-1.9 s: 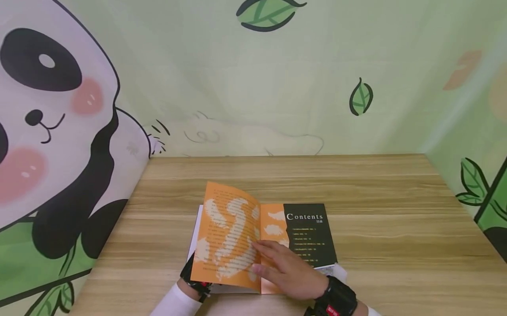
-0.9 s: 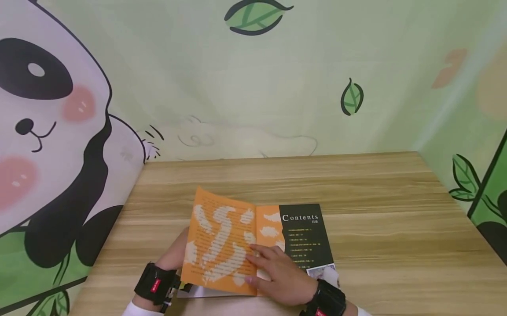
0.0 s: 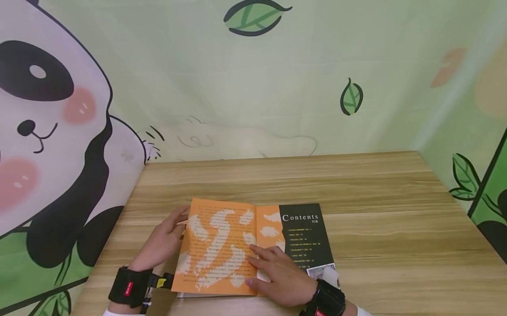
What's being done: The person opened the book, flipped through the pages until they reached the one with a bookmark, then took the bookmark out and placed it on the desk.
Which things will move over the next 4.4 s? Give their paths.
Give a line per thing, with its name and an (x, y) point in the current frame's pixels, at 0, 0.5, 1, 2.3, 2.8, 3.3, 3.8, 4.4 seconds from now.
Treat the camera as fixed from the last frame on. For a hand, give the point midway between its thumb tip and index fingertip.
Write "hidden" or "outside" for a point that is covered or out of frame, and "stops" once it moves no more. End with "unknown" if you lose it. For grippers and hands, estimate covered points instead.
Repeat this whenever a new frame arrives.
left hand: (188, 210) (193, 215) (230, 223) (258, 221) stops
right hand: (243, 259) (243, 262) (244, 262) (245, 262) (245, 262) (245, 262) (249, 256) (287, 223)

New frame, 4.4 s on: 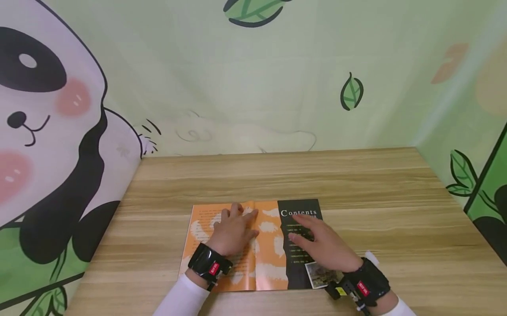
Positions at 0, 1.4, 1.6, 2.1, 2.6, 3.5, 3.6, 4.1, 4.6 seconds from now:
right hand: (285, 219) (307, 214) (307, 214) (313, 211) (314, 214) (314, 216) (313, 216) (305, 213) (293, 216)

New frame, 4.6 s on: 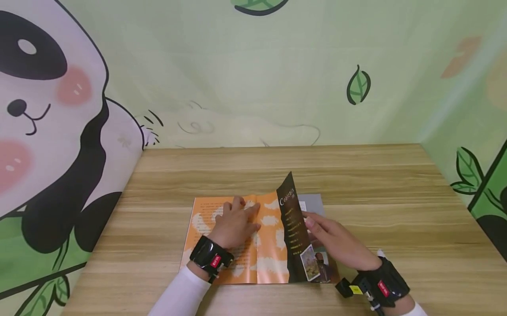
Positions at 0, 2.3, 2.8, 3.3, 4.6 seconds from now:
right hand: (296, 212) (253, 233) (251, 237) (249, 246) (248, 251)

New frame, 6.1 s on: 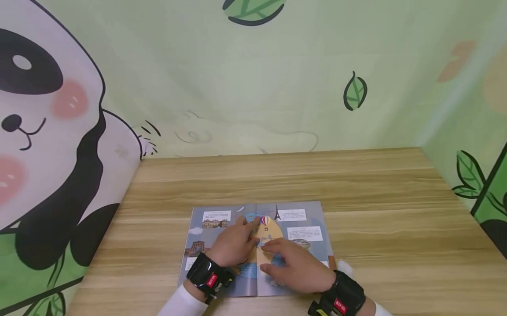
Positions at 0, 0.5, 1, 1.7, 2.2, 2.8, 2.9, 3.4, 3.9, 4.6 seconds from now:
right hand: (258, 247) (283, 227) (303, 218) (307, 217) (310, 214) (315, 213) (315, 213) (315, 213) (302, 221) (283, 227)

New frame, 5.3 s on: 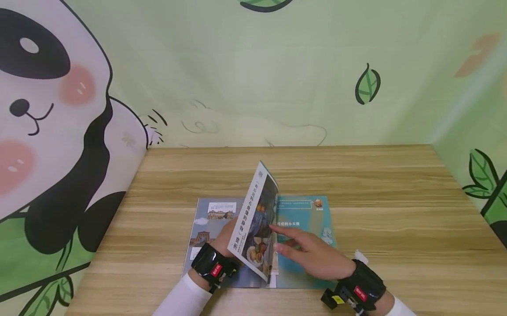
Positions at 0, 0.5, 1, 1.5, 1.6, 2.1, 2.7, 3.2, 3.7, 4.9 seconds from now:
left hand: (258, 216) (232, 204) (224, 205) unknown
right hand: (269, 229) (259, 234) (256, 238) (253, 244) (253, 245) (253, 247) stops

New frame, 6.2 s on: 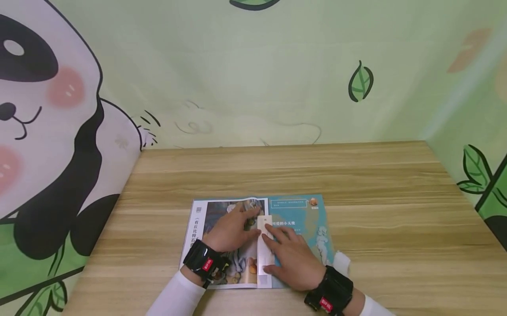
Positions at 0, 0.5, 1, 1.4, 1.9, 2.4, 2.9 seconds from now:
right hand: (259, 244) (264, 243) (266, 229) (265, 229) (267, 230) (266, 229) (268, 225)

